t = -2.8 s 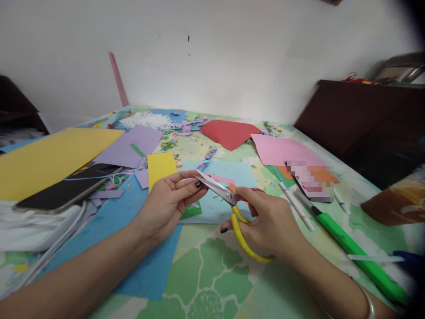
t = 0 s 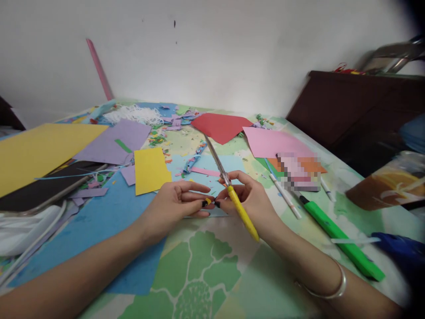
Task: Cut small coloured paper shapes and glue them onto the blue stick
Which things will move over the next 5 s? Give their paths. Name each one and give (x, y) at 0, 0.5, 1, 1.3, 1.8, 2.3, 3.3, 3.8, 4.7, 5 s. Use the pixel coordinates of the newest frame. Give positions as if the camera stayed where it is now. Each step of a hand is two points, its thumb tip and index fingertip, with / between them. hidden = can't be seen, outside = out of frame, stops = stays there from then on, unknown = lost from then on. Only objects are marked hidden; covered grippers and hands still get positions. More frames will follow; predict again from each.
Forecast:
scissors with yellow and red handles: (230, 188) (232, 185) (234, 184) (226, 200) (221, 202) stops
small yellow paper shape: (209, 201) (213, 198) (212, 195) (192, 174) (189, 172) stops
left hand: (212, 201)/(213, 192) (219, 205)/(220, 195) (214, 196)/(214, 200) (195, 177)/(192, 176) (193, 176)/(191, 176) (192, 175)/(192, 176) (195, 177)/(192, 177) (191, 175)/(190, 175) stops
right hand: (221, 204)/(224, 184) (217, 201)/(224, 183) (217, 198)/(224, 182) (210, 216)/(221, 202) (207, 215)/(221, 204) (207, 215)/(219, 203) (206, 215)/(219, 204) (208, 215)/(218, 204) stops

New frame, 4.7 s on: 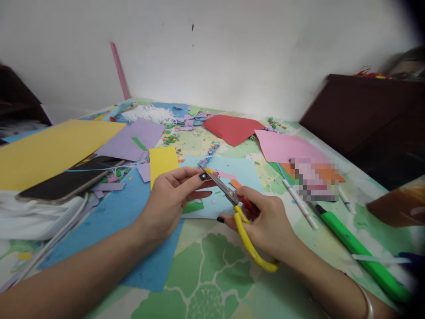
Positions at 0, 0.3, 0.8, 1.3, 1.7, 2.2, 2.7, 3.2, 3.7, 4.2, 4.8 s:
left hand: (209, 175)/(209, 174) (210, 175)/(209, 176) (208, 175)/(207, 175) (208, 175)/(206, 174) (208, 175)/(207, 176) (208, 175)/(206, 178) (206, 176)/(203, 178) (206, 178)/(203, 178) (205, 178)/(202, 178) (204, 177)/(199, 177) (203, 178)/(197, 179)
right hand: (223, 218)/(233, 207) (223, 218)/(233, 207) (223, 220)/(233, 206) (223, 220)/(234, 208) (224, 219)/(235, 209) (224, 223)/(236, 214) (223, 225)/(235, 217) (222, 227)/(231, 217) (219, 223)/(228, 214) (215, 223)/(225, 215) (215, 228)/(227, 217)

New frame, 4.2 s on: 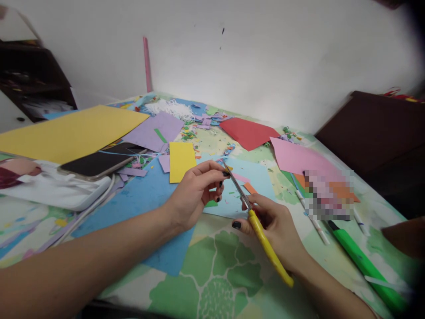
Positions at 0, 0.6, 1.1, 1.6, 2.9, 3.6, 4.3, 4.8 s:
scissors with yellow and red handles: (250, 210) (251, 211) (251, 212) (252, 212) (253, 213) (270, 192) (286, 196) (286, 196)
small yellow paper shape: (229, 169) (229, 170) (230, 169) (230, 170) (224, 173) (232, 179) (252, 213) (253, 215)
left hand: (229, 176)/(226, 175) (228, 176)/(223, 177) (228, 176)/(225, 176) (227, 177)/(226, 175) (224, 176)/(224, 174) (232, 182)/(232, 181) (251, 213)/(251, 213) (249, 215)/(248, 216)
right hand: (233, 222)/(241, 215) (232, 226)/(243, 218) (233, 225)/(245, 218) (234, 224)/(246, 219) (237, 228)/(252, 223) (269, 198)/(272, 191) (257, 205)/(257, 216) (260, 209)/(257, 217)

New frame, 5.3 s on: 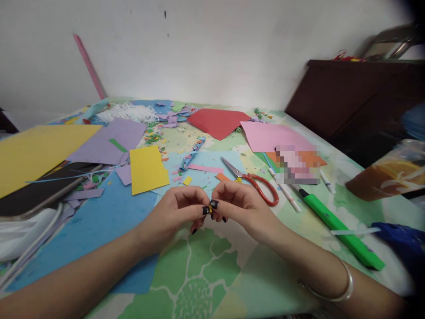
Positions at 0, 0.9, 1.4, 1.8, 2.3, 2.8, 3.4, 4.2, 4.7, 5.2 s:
small yellow paper shape: (210, 208) (210, 207) (212, 210) (211, 209) (209, 203) (208, 202) (208, 203) (223, 182) (239, 170) (246, 167)
left hand: (209, 210)/(208, 212) (209, 207)/(212, 209) (210, 212)/(211, 213) (210, 212)/(209, 213) (208, 208)/(208, 210) (208, 205)/(207, 206) (207, 205)/(208, 207) (186, 172)/(180, 173) (186, 151)/(181, 157) (196, 147)/(192, 146)
right hand: (210, 204)/(215, 205) (213, 206)/(216, 206) (216, 213)/(214, 210) (214, 207)/(215, 205) (210, 208)/(213, 210) (215, 207)/(213, 206) (214, 202)/(214, 204) (226, 184)/(225, 184) (239, 172)/(238, 173) (245, 171)/(243, 171)

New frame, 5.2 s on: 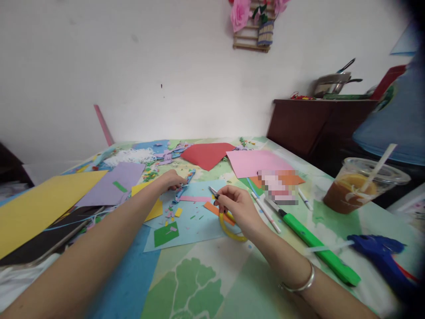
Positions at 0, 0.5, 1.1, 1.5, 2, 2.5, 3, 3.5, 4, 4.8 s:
small yellow paper shape: (214, 198) (217, 199) (203, 210) (203, 210) (210, 205) (212, 237) (215, 273) stops
decorated blue paper stick: (185, 186) (189, 186) (196, 203) (199, 205) (197, 201) (198, 207) (198, 206) (200, 212) (203, 214) (205, 218)
blue hot glue gun: (382, 254) (382, 254) (382, 254) (382, 254) (382, 254) (382, 254) (380, 253) (402, 245) (311, 272) (272, 269)
left hand: (187, 180)/(184, 180) (197, 181)/(194, 184) (201, 204)/(201, 202) (204, 205)/(199, 199) (202, 205)/(200, 203) (203, 218)/(202, 211) (205, 221)/(204, 216) (205, 227)/(207, 220) (206, 230)/(210, 224) (207, 238)/(214, 231)
right hand: (220, 200)/(218, 200) (219, 197)/(219, 200) (206, 210)/(208, 210) (208, 210)/(207, 209) (215, 208)/(213, 207) (227, 273)/(223, 277) (358, 257)/(385, 253) (399, 257)/(413, 273) (325, 307)/(278, 284) (274, 298)/(253, 300)

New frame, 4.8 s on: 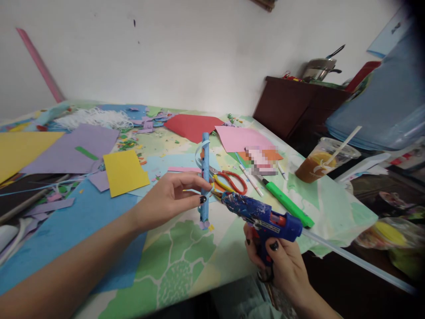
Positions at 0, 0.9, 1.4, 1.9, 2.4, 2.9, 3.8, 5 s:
decorated blue paper stick: (205, 181) (205, 181) (206, 181) (203, 179) (196, 169) (197, 171) (200, 174) (200, 174)
blue hot glue gun: (264, 220) (266, 221) (264, 222) (315, 230) (326, 206) (316, 205) stops
left hand: (209, 198)/(215, 192) (208, 198)/(214, 191) (207, 199)/(215, 192) (204, 197)/(211, 191) (200, 190)/(206, 180) (201, 191)/(205, 183) (203, 194)/(208, 186) (202, 194)/(207, 187)
right hand: (267, 238)/(246, 243) (265, 240)/(247, 245) (264, 240)/(247, 249) (303, 249)/(292, 232) (325, 212)/(332, 213) (243, 223)/(236, 225) (221, 226)/(214, 228) (211, 220)/(203, 224)

